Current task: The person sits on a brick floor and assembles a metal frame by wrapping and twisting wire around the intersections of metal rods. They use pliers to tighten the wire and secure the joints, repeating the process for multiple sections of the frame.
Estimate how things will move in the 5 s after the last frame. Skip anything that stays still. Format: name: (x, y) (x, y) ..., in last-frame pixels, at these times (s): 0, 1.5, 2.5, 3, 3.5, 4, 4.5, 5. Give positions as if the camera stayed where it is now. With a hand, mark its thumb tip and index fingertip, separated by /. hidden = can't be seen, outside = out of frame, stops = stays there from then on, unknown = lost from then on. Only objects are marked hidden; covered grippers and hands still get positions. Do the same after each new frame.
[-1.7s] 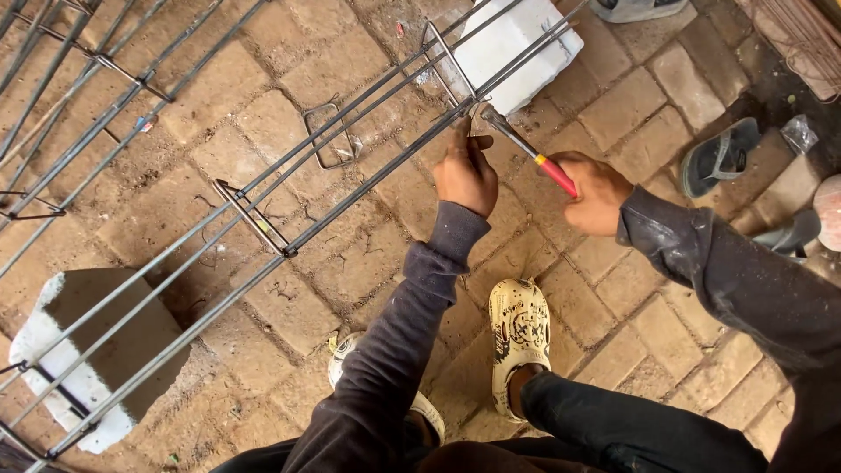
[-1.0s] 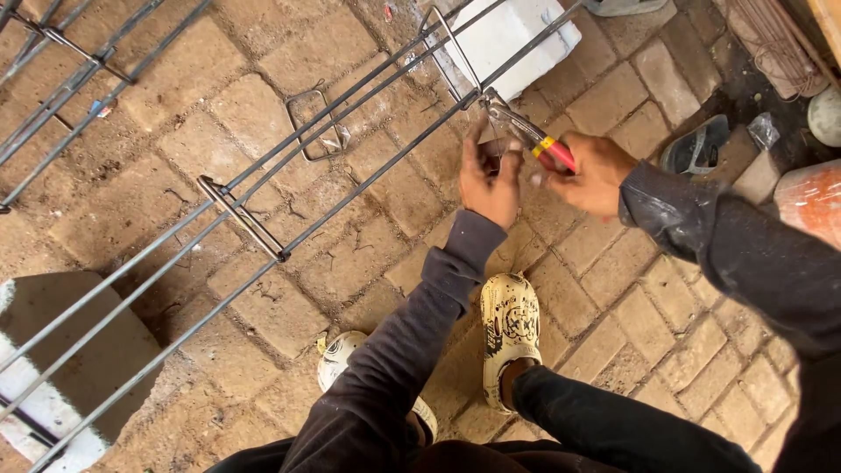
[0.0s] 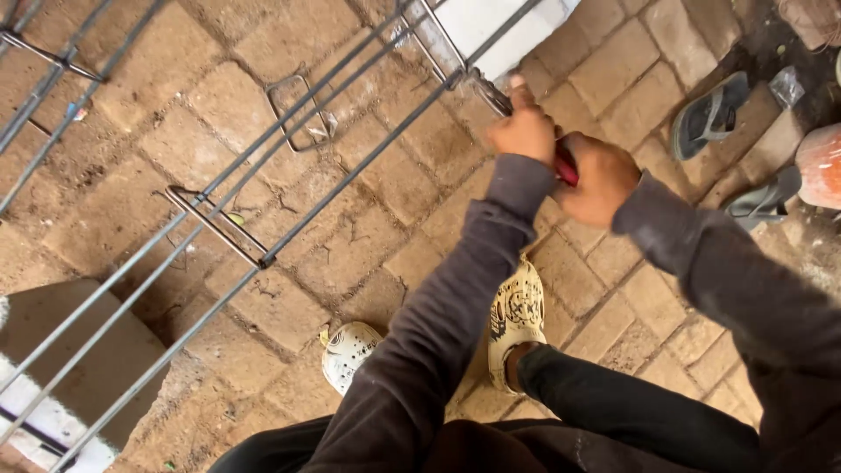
red-handled pliers: (532, 131) (509, 215) (516, 185) stops
rebar frame with stirrups: (221, 226) (221, 226) (221, 226) (354, 120) (400, 159) (265, 215) (225, 245) (215, 258)
short piece of tie wire: hidden (403, 282) (706, 71) (559, 29) outside outside (238, 113) (161, 285)
left hand: (522, 81)/(537, 110) (392, 288)/(382, 304) (731, 40)/(735, 26) (374, 30)/(376, 7) (418, 81)/(413, 83) (290, 91)/(296, 67) (69, 347)/(88, 377) (51, 356)/(52, 374)
right hand: (547, 178)/(558, 149) (564, 216)/(556, 216) (699, 96)/(689, 79) (634, 31)/(627, 28) outside outside (248, 197)/(248, 175) (213, 228)/(208, 216)

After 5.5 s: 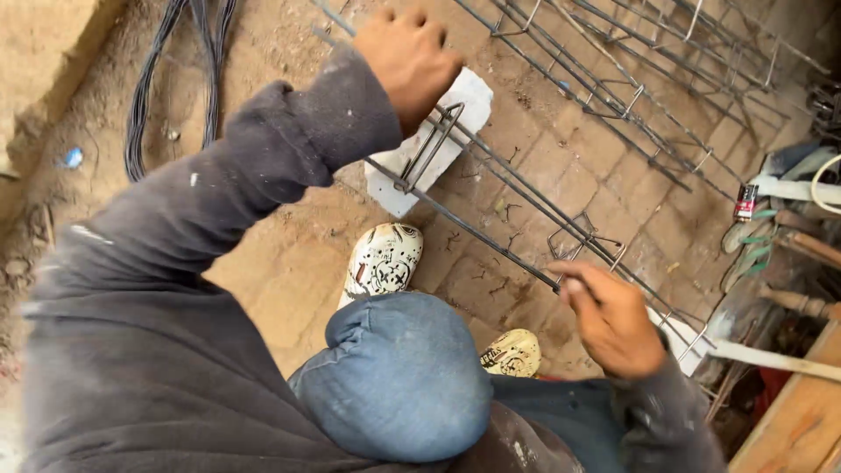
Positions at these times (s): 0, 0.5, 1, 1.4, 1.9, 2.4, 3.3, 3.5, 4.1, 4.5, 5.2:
rebar frame with stirrups: (559, 243) (577, 264) (600, 263) (593, 274) (568, 247) (574, 244) (575, 246) (575, 250) (579, 249) (575, 247) (572, 237)
short piece of tie wire: (586, 288) hidden hidden hidden hidden hidden (467, 84) (467, 90) (467, 95) (456, 100) (457, 101)
left hand: (421, 78)/(431, 68) (431, 82)/(435, 79) (445, 49)/(439, 41) (457, 105)/(445, 90) (444, 101)/(463, 90) (443, 83)/(476, 69) (467, 59)/(465, 42) (476, 61)/(488, 45) (465, 62)/(464, 59) (428, 120)/(449, 93) (425, 107)/(450, 86)
right hand: (571, 283)/(556, 268) (585, 285)/(592, 271) (529, 208)/(522, 200) (520, 208)/(522, 201) (499, 205)/(498, 194) (466, 159)/(462, 151) (461, 115)/(452, 109) (458, 116)/(450, 110) (457, 113)/(450, 110) (454, 117)/(447, 110) (448, 133)/(452, 112)

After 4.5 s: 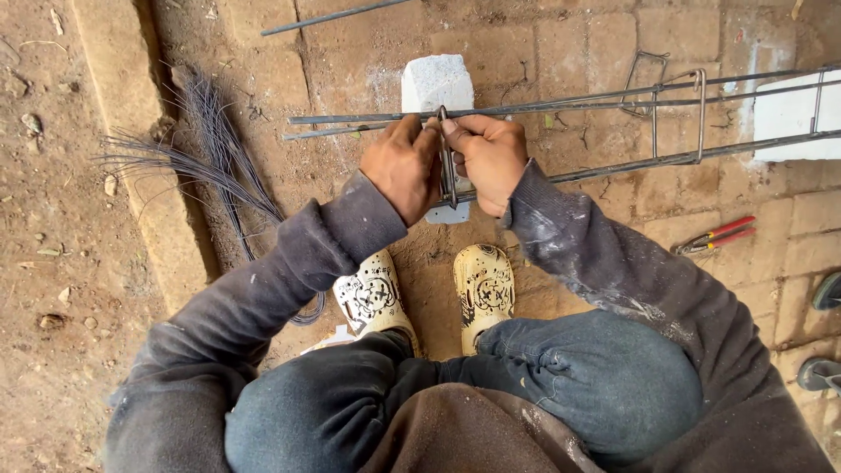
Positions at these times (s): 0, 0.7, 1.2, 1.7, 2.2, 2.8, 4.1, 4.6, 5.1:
rebar frame with stirrups: (644, 131) (625, 129) (625, 134) (643, 137) (702, 116) (698, 102) (709, 112) (697, 119) (600, 112)
short piece of tie wire: (439, 118) (440, 120) (439, 124) (441, 130) (448, 103) (434, 70) (434, 58) (441, 75) (447, 89)
left hand: (432, 157)/(430, 125) (422, 149)/(426, 116) (430, 143)/(429, 128) (437, 158)/(438, 144) (447, 142)/(453, 124) (396, 79)/(383, 66) (429, 66)/(427, 60) (420, 55)/(431, 41) (405, 127)/(397, 111)
right hand: (448, 127)/(439, 125) (454, 149)/(444, 127) (456, 138)/(448, 135) (443, 102)/(444, 108) (441, 73)/(441, 70) (438, 50)/(436, 49) (438, 64)/(450, 58) (432, 100)/(441, 95) (466, 70)/(443, 68)

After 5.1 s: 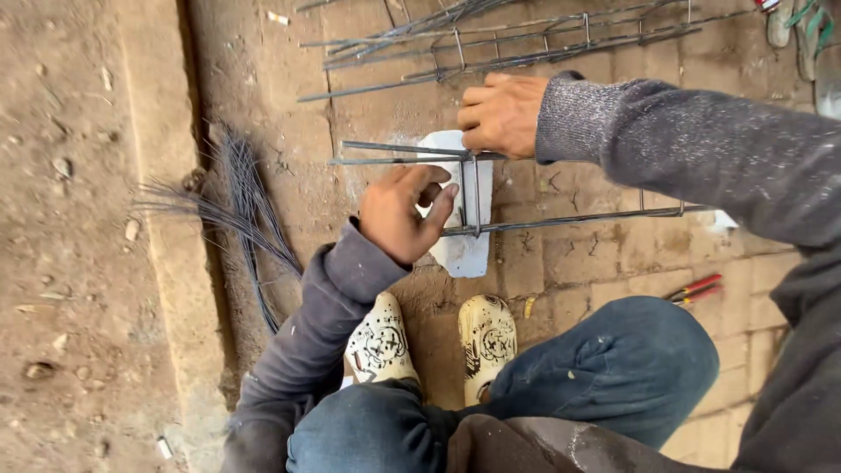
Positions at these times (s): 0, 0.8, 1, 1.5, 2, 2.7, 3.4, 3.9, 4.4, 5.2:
red-handled pliers: (692, 290) (692, 290) (692, 290) (692, 290) (692, 290) (729, 313) (829, 434) (769, 351) (605, 172) (570, 186)
rebar frame with stirrups: (605, 188) (585, 170) (613, 174) (723, 169) (662, 187) (664, 191) (675, 196) (607, 225) (570, 215) (556, 217)
left hand: (449, 191)/(443, 178) (423, 232)/(406, 232) (416, 235)/(405, 219) (279, 172)/(275, 167) (460, 162)/(450, 166) (451, 166)/(467, 171) (452, 166)/(453, 176) (481, 213)/(487, 216) (486, 202)/(491, 206) (488, 208)/(495, 209)
right hand: (488, 146)/(468, 142) (510, 135)/(484, 133) (477, 160)/(483, 141) (529, 167)/(532, 111) (635, 303)/(664, 311) (681, 315)/(691, 331) (779, 405)/(762, 386) outside (745, 193)/(692, 138) (709, 206)/(662, 143)

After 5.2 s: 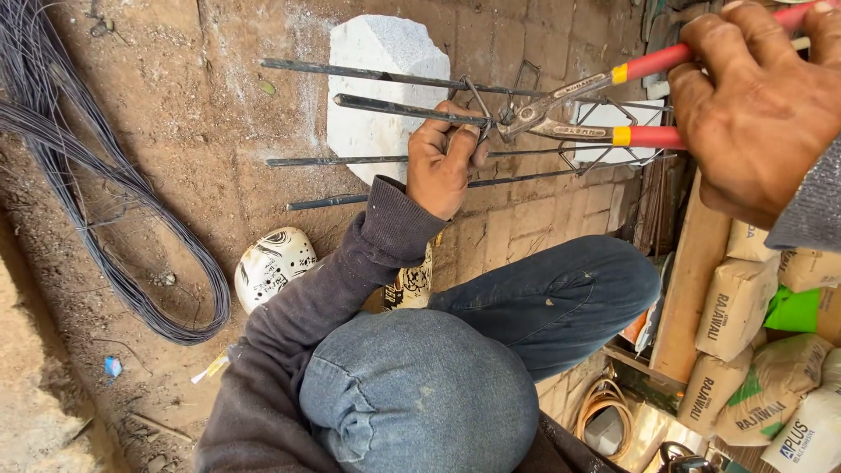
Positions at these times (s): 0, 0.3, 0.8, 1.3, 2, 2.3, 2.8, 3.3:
red-handled pliers: (618, 105) (612, 117) (567, 189) (568, 203) (595, 197) (618, 136) (605, 190) (557, 253)
rebar frame with stirrups: (552, 141) (551, 138) (547, 129) (565, 135) (574, 135) (575, 119) (591, 138) (602, 115)
short piece of tie wire: (491, 124) (489, 120) (498, 113) (478, 115) (489, 142) (494, 128) hidden hidden
left hand: (473, 125)/(481, 126) (475, 122)/(483, 125) (474, 117)/(484, 113) (461, 111)/(471, 109) (477, 133)/(492, 126) (479, 138)/(492, 129) (483, 131)/(494, 123) (439, 55)/(452, 64)
right hand: (727, 139)/(695, 69) (686, 112)/(705, 75) (570, 244)/(568, 220) (556, 258)/(571, 264) (651, 229)/(677, 187) (668, 201)/(699, 146) (642, 231)/(607, 199) (569, 288)/(569, 283)

